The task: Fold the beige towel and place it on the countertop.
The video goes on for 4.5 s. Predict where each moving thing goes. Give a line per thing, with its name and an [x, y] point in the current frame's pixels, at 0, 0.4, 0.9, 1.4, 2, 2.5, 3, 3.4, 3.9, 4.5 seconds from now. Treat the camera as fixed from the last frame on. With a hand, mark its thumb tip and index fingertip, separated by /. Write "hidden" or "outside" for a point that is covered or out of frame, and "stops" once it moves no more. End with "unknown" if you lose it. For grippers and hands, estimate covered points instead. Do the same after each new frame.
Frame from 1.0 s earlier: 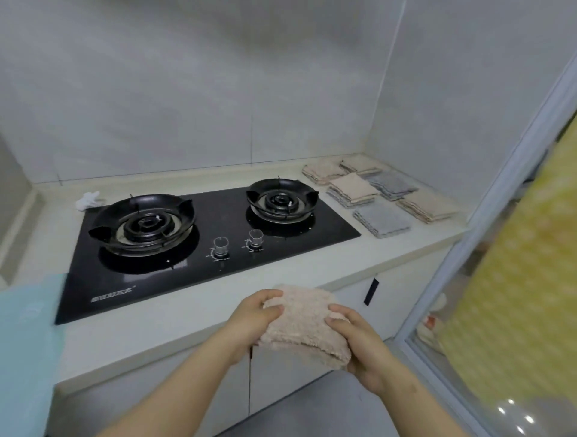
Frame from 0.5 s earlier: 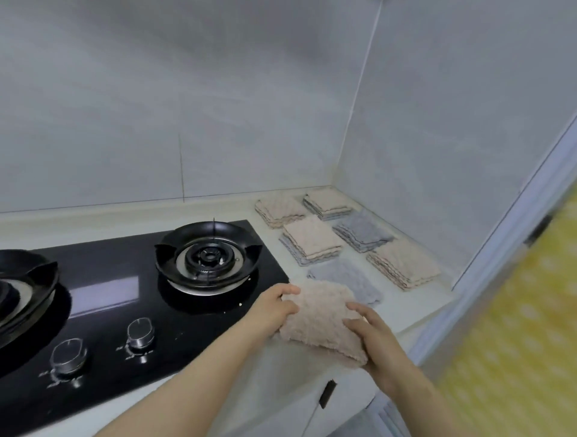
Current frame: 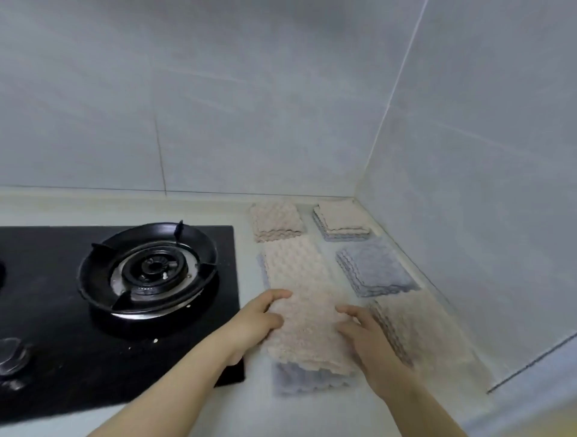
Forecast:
folded beige towel: [308, 333] [307, 337] [308, 345] [318, 348] [316, 325] stops
stack of folded beige towels: [276, 221] [276, 221] [276, 221] [276, 221] [276, 221] [283, 221] [289, 226] [302, 222] stops
beige and gray towel stack: [294, 264] [294, 264] [294, 264] [294, 264] [294, 264] [294, 264] [294, 264] [294, 264] [293, 271] [326, 269]
left hand: [278, 321]/[293, 296] [302, 339]/[295, 310] [299, 352]/[292, 322] [324, 327]/[302, 305] [290, 249]/[297, 247] [275, 208]/[270, 203] [291, 222]/[277, 213] [301, 218]/[286, 209] [280, 256]/[265, 243] [326, 266]/[302, 250]
right hand: [337, 325]/[332, 313] [335, 333]/[335, 322] [336, 347]/[340, 334] [344, 336]/[324, 300] [343, 259]/[340, 254] [342, 225]/[342, 216] [339, 215]/[338, 207] [341, 216]/[339, 206] [350, 248]/[345, 241] [371, 270]/[367, 257]

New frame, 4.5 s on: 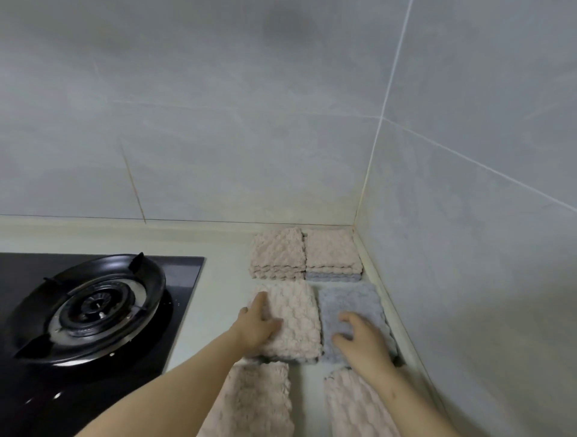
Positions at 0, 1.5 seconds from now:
folded beige towel: [252, 405] outside
beige and gray towel stack: [284, 320] [286, 349]
left hand: [281, 318]/[262, 293] outside/[313, 401]
right hand: [335, 331]/[337, 310] outside

